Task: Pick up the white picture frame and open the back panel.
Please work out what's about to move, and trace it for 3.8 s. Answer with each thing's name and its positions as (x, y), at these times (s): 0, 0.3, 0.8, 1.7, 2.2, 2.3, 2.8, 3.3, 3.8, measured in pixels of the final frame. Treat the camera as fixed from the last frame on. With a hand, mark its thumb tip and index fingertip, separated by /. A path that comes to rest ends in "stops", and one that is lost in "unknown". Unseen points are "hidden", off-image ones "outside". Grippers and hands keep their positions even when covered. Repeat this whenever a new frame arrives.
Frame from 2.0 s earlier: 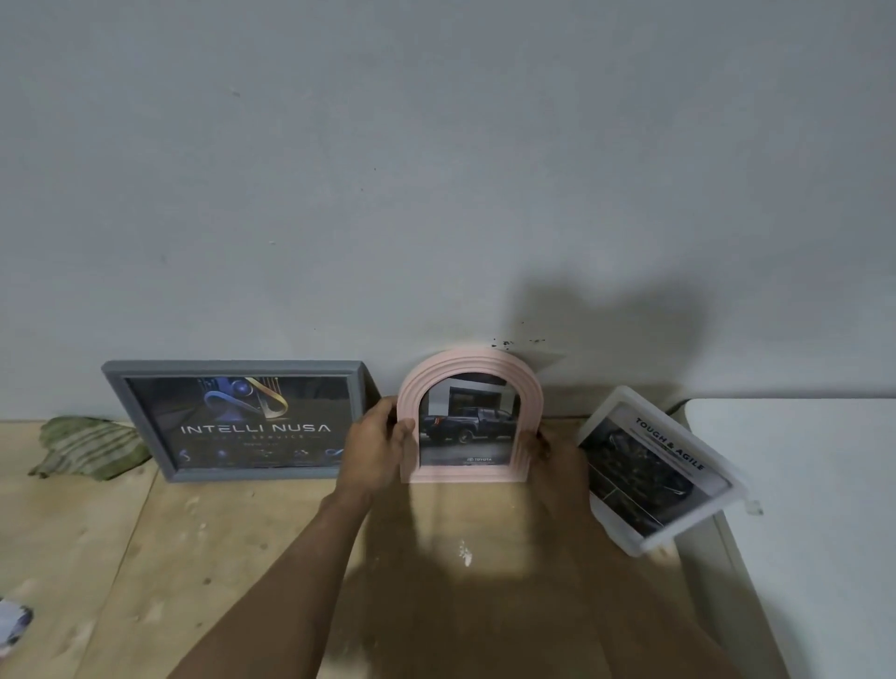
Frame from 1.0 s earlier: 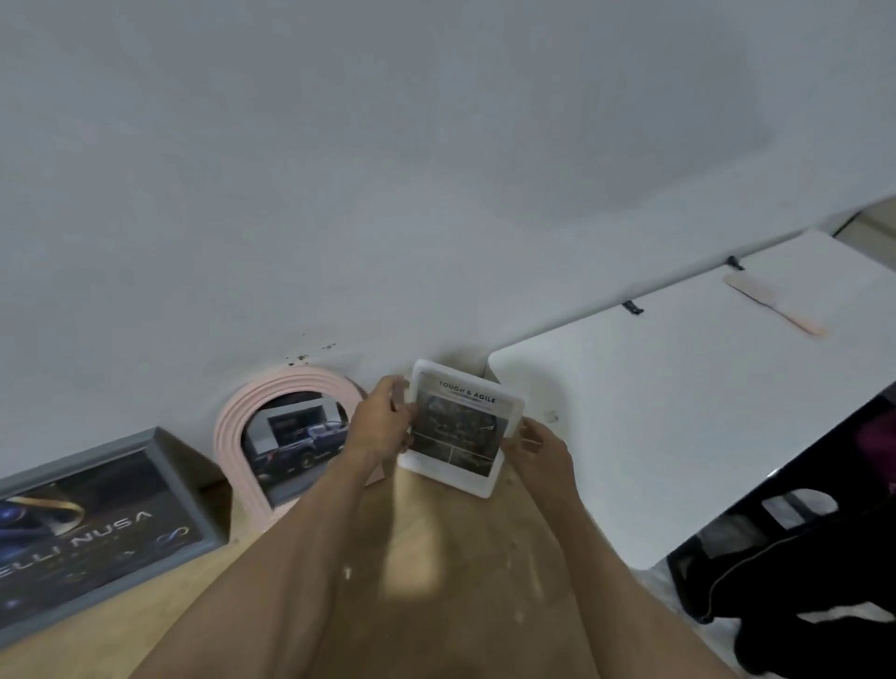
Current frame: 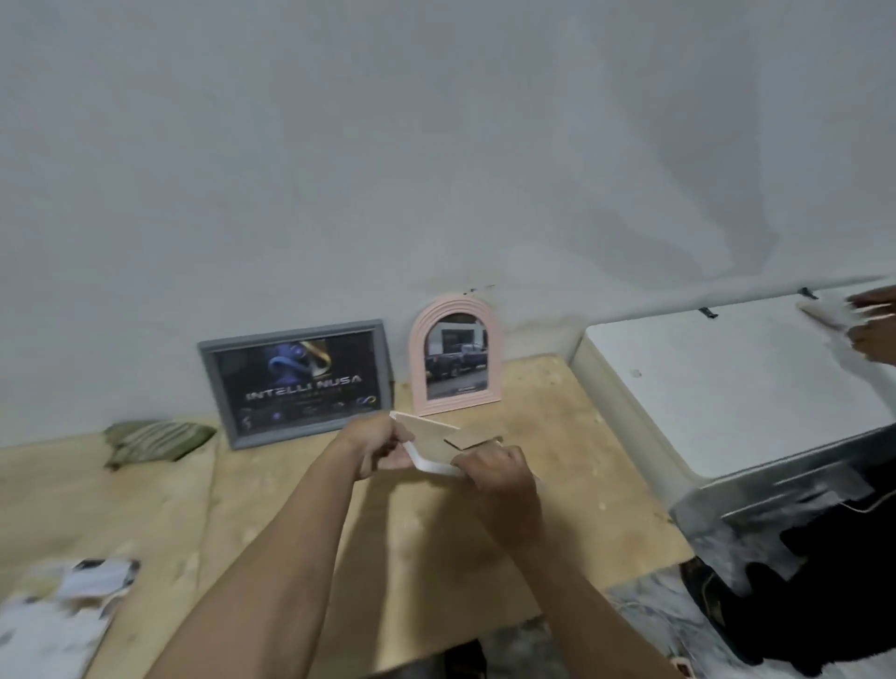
white picture frame: (445, 448) (370, 497) (352, 592) (350, 605) stops
brown back panel with stand: (448, 442) (362, 502) (342, 595) stops
left hand: (406, 445)/(409, 442) (276, 533)/(296, 521) (261, 651)/(281, 629) (286, 559)/(282, 568) (280, 562)/(267, 579) (279, 562)/(267, 579) (292, 580)/(283, 591) (279, 624)/(276, 570) (280, 620)/(269, 606)
right hand: (455, 473)/(461, 474) (446, 497)/(439, 518) (425, 582)/(422, 603) (372, 645)/(412, 577) (374, 643)/(413, 576) (373, 646)/(413, 576) (376, 650)/(413, 576) stops

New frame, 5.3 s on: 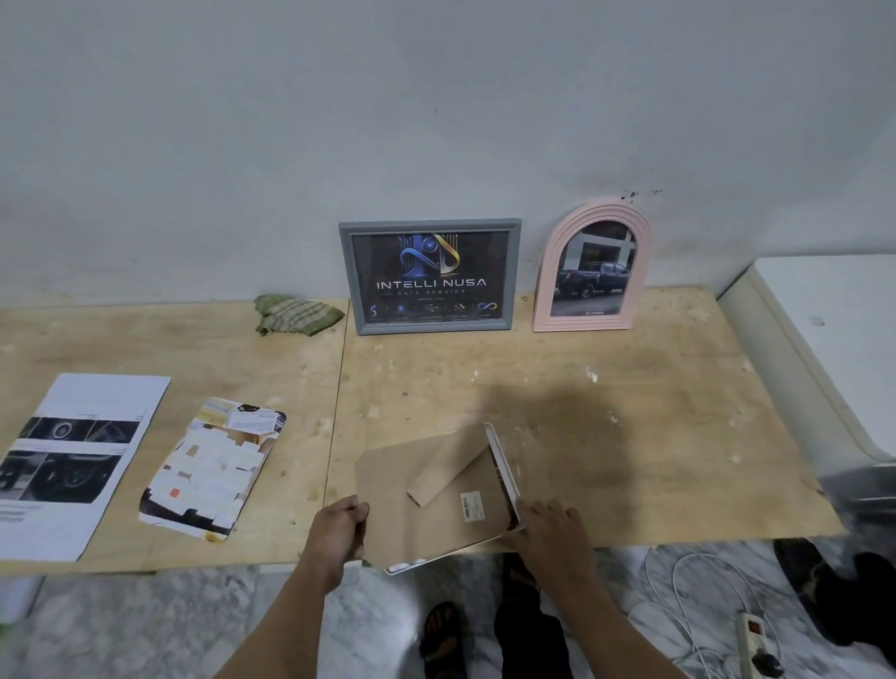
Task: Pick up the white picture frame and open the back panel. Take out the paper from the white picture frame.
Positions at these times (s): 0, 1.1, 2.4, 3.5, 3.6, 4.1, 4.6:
white picture frame: (451, 504) (453, 485) stops
brown back panel with stand: (431, 496) (528, 466) (654, 459) stops
dark printed car photo paper: hidden (455, 466) (455, 466) (449, 475) (449, 470) (311, 447) (55, 454)
left hand: (365, 517)/(380, 512) (461, 459)/(470, 462) (447, 448)/(447, 448) (417, 464)/(410, 458) (409, 473)/(402, 453) (263, 499)/(251, 496) (25, 514)/outside
right hand: (507, 538)/(527, 530) (612, 481)/(602, 475) (551, 458)/(542, 448) (505, 484)/(508, 452) (505, 469)/(511, 443) (380, 409)/(381, 414) (111, 395)/(118, 380)

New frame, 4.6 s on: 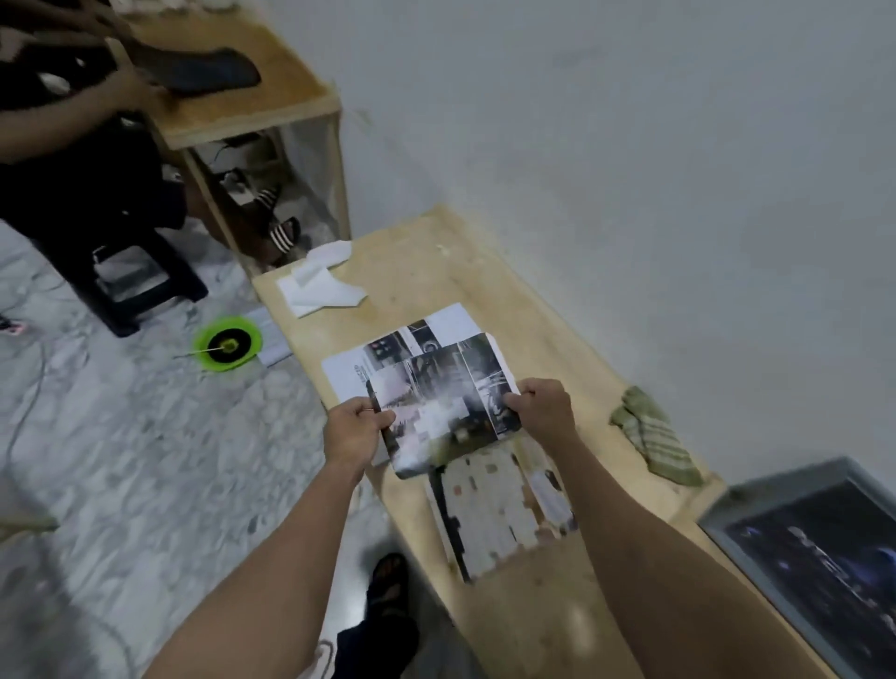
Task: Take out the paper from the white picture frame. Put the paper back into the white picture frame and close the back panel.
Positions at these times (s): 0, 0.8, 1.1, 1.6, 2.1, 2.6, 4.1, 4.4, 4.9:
dark printed car photo paper: (444, 403) (414, 377) stops
car photo paper with white patterned back: (501, 507) (501, 507) (496, 505) (485, 525) (484, 538) (652, 663) outside outside outside
left hand: (391, 419)/(370, 423) (391, 418)/(394, 419) (425, 499)/(427, 514) (457, 533)/(449, 538) (429, 568)/(435, 579) (593, 623)/(587, 630) outside outside outside
right hand: (510, 401)/(534, 406) (493, 384)/(497, 378) (551, 477)/(561, 463) (537, 524)/(551, 531) (561, 567)/(566, 574) outside outside outside outside

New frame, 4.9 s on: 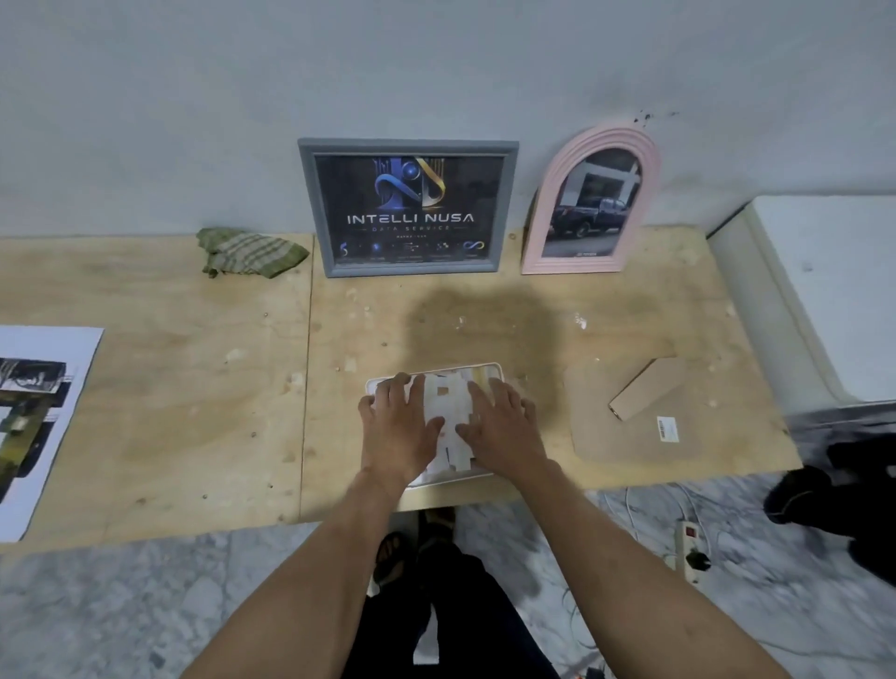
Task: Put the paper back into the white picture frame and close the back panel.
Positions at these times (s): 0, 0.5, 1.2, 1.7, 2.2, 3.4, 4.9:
white picture frame: (438, 427) (438, 427) (438, 427) (438, 427) (438, 427) (445, 386) (432, 361)
brown back panel with stand: (634, 410) (651, 409) (641, 387) (458, 424) (458, 438) (449, 398) (448, 383)
left hand: (437, 436)/(415, 397) (553, 405)/(550, 395) (530, 387)/(529, 384) (379, 433)/(375, 426) (376, 453)/(386, 450) (379, 421)/(387, 414) (382, 324)/(377, 316)
right hand: (461, 419)/(474, 377) (637, 427)/(640, 419) (655, 410)/(654, 404) (514, 429)/(512, 416) (526, 436)/(518, 437) (497, 418)/(496, 390) (487, 296)/(486, 312)

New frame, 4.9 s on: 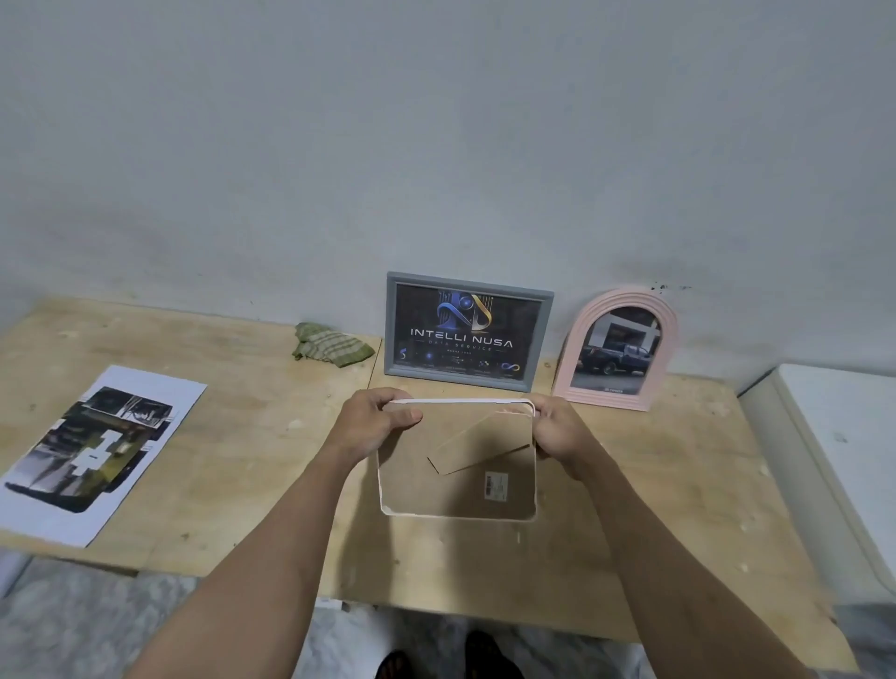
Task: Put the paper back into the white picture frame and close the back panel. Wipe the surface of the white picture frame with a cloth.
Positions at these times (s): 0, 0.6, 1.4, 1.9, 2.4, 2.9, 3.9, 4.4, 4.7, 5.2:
white picture frame: (456, 459) (391, 377) (184, 395) (205, 370) (197, 371) (89, 348) (161, 329) (202, 294) (138, 277) (112, 251)
car photo paper with white patterned back: hidden (381, 374) (176, 394) (201, 365) (192, 367) (70, 365) (140, 322) (182, 358) (105, 255) (92, 259)
green striped cloth: (330, 344) (330, 344) (330, 344) (312, 336) (330, 348) (163, 322) (177, 405) (119, 216) (125, 344) (90, 90)
left hand: (419, 415)/(416, 409) (340, 394)/(341, 389) (115, 411)/(128, 419) (151, 381)/(164, 379) (144, 377)/(155, 383) (20, 349)/(22, 364) (63, 342)/(87, 348) (85, 290)/(109, 290) (17, 289)/(17, 292) outside/(13, 269)
right hand: (506, 406)/(503, 419) (367, 438)/(348, 382) (256, 374)/(258, 383) (298, 339)/(312, 336) (319, 325)/(313, 340) (173, 344)/(119, 319) (187, 399)/(108, 408) (89, 280)/(65, 185) (141, 365)/(39, 340) (95, 106)/(46, 68)

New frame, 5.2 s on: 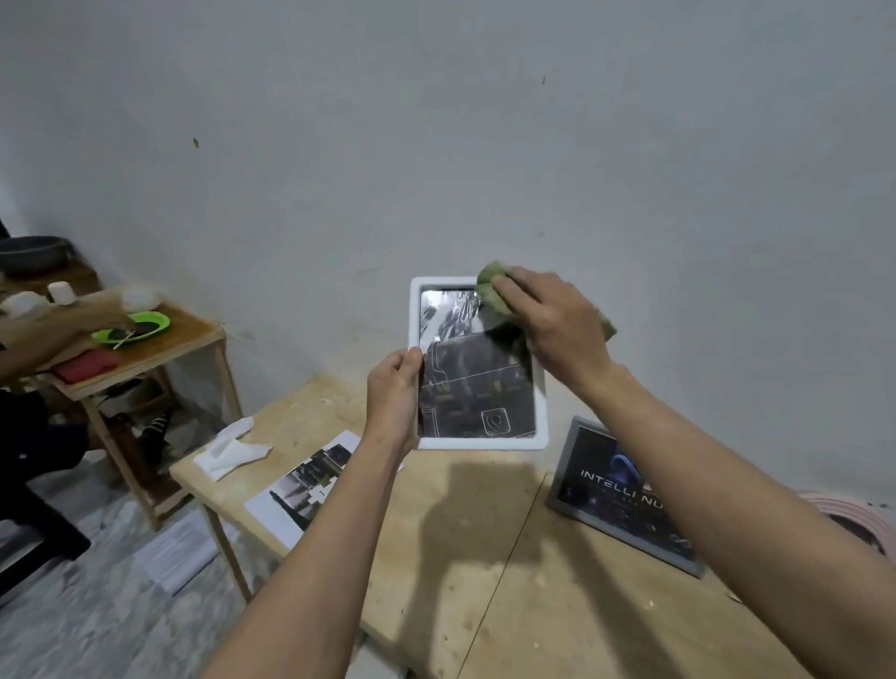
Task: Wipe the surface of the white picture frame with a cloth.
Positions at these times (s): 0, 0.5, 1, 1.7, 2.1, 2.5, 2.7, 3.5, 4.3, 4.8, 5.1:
white picture frame: (477, 364) (449, 346) (473, 380) (440, 380) (500, 380) (467, 358) (444, 348) (445, 353) (449, 363) (483, 365) (496, 359)
car photo paper with white patterned back: (477, 367) (449, 346) (470, 387) (440, 372) (488, 417) (464, 361) (441, 345) (445, 348) (449, 363) (483, 335) (519, 339)
green striped cloth: (504, 291) (472, 418) (469, 294) (412, 429) (432, 308) (483, 300) (473, 385) (425, 415) (491, 385) (457, 389) (445, 290)
left hand: (417, 350)/(434, 363) (400, 334)/(414, 341) (420, 354)/(432, 365) (373, 335)/(399, 354) (439, 344)/(447, 323) (405, 306)/(411, 295) (382, 300)/(383, 289) (378, 312)/(382, 300) (383, 313)/(385, 302) (410, 319)/(414, 311) (427, 312)/(428, 294)
right hand: (519, 302)/(502, 285) (493, 434)/(467, 408) (498, 320)/(468, 275) (432, 443)/(398, 420) (457, 340)/(421, 296) (513, 342)/(486, 293) (508, 416)/(472, 378) (461, 432)/(412, 420) (524, 419)/(492, 377) (481, 395)/(446, 362) (457, 338)/(433, 311)

